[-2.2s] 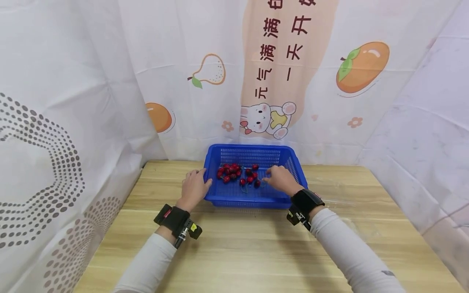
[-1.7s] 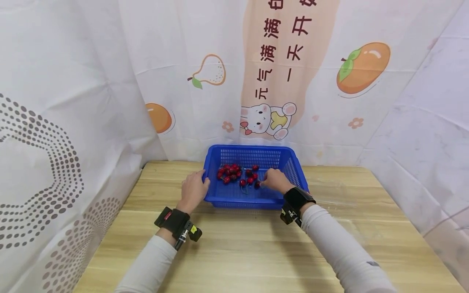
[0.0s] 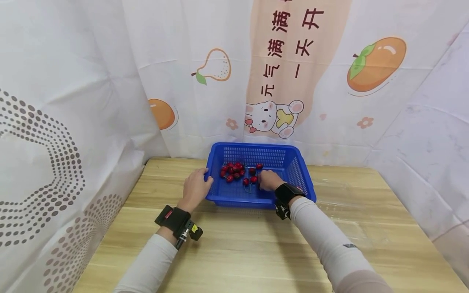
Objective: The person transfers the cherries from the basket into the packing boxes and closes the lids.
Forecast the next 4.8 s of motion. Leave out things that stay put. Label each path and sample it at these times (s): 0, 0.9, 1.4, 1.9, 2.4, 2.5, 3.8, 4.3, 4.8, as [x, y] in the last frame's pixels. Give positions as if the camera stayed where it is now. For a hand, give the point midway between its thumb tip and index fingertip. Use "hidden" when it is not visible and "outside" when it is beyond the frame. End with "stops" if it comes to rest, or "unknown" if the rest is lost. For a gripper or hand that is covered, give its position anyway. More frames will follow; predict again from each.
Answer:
small bunch of red cherries: [259, 180] [263, 180] [267, 176] [274, 180] [291, 176] [296, 175] [329, 218] stops
right hand: [266, 188] [270, 181] [273, 174] [278, 176] [296, 171] [302, 171] [335, 215] [330, 208] [328, 197]

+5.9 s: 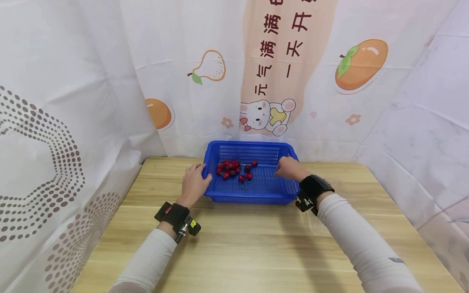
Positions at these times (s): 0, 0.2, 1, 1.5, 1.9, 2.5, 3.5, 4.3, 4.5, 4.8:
small bunch of red cherries: [245, 177] [245, 177] [245, 177] [244, 178] [244, 178] [245, 189] [242, 188] [251, 187] [252, 185] [255, 184]
right hand: [282, 178] [279, 177] [261, 188] [250, 193] [250, 193] [255, 191] [254, 191] [256, 182] [258, 178] [259, 175]

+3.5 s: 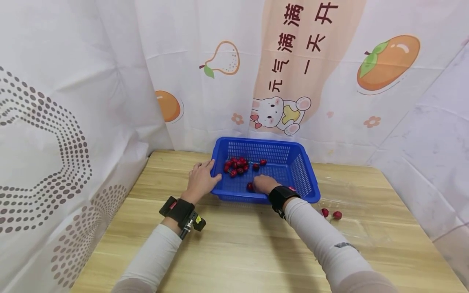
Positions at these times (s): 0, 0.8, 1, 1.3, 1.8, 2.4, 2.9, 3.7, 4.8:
small bunch of red cherries: [251, 187] [260, 187] [261, 185] [265, 184] [275, 175] [299, 169] [320, 176] [346, 202] [354, 223]
right hand: [262, 192] [266, 182] [268, 178] [269, 176] [282, 166] [309, 160] [329, 167] [355, 193] [353, 203]

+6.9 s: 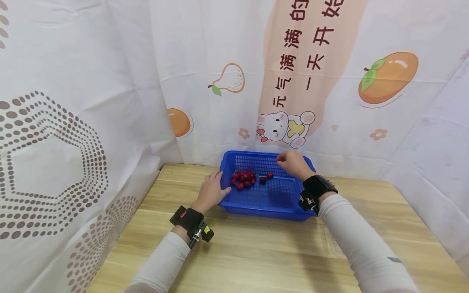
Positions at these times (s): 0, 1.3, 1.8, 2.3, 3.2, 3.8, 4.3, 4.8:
small bunch of red cherries: hidden hidden [237, 180] [238, 184] [251, 183] [259, 179] [273, 177] [297, 175]
right hand: [282, 163] [256, 174] [243, 186] [240, 189] [253, 178] [263, 173] [280, 171] [307, 168]

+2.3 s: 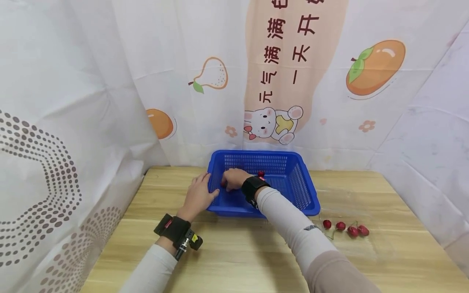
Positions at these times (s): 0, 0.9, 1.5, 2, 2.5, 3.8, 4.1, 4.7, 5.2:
small bunch of red cherries: [226, 185] [239, 184] [246, 180] [261, 177] [285, 174] [333, 198] [338, 210] [351, 228] [362, 243]
right hand: [229, 189] [242, 178] [251, 173] [268, 171] [295, 167] [348, 191] [355, 203] unknown

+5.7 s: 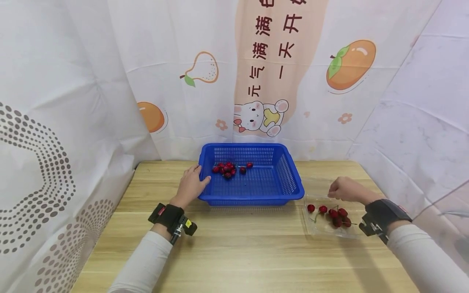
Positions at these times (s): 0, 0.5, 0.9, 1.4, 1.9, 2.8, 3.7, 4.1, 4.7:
right hand: [336, 199] [315, 179] [305, 164] [294, 154] [274, 149] [252, 154] [245, 154] [239, 162] [220, 171]

